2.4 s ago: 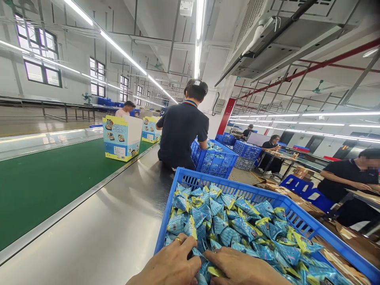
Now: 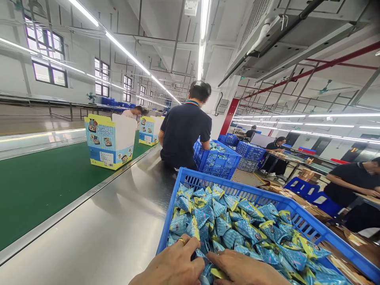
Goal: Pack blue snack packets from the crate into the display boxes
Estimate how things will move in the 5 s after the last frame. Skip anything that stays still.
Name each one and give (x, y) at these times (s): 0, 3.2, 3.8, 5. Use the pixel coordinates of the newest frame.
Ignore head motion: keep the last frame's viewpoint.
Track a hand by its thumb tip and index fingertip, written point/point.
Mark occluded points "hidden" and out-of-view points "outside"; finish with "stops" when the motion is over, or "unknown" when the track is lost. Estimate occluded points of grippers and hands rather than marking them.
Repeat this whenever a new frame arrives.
left hand: (197, 283)/(193, 269) (127, 162)/(130, 155) (213, 251)/(212, 238) unknown
right hand: outside/(210, 269) (220, 281)/(207, 264) (211, 272)/(207, 228) (217, 235)/(227, 252)

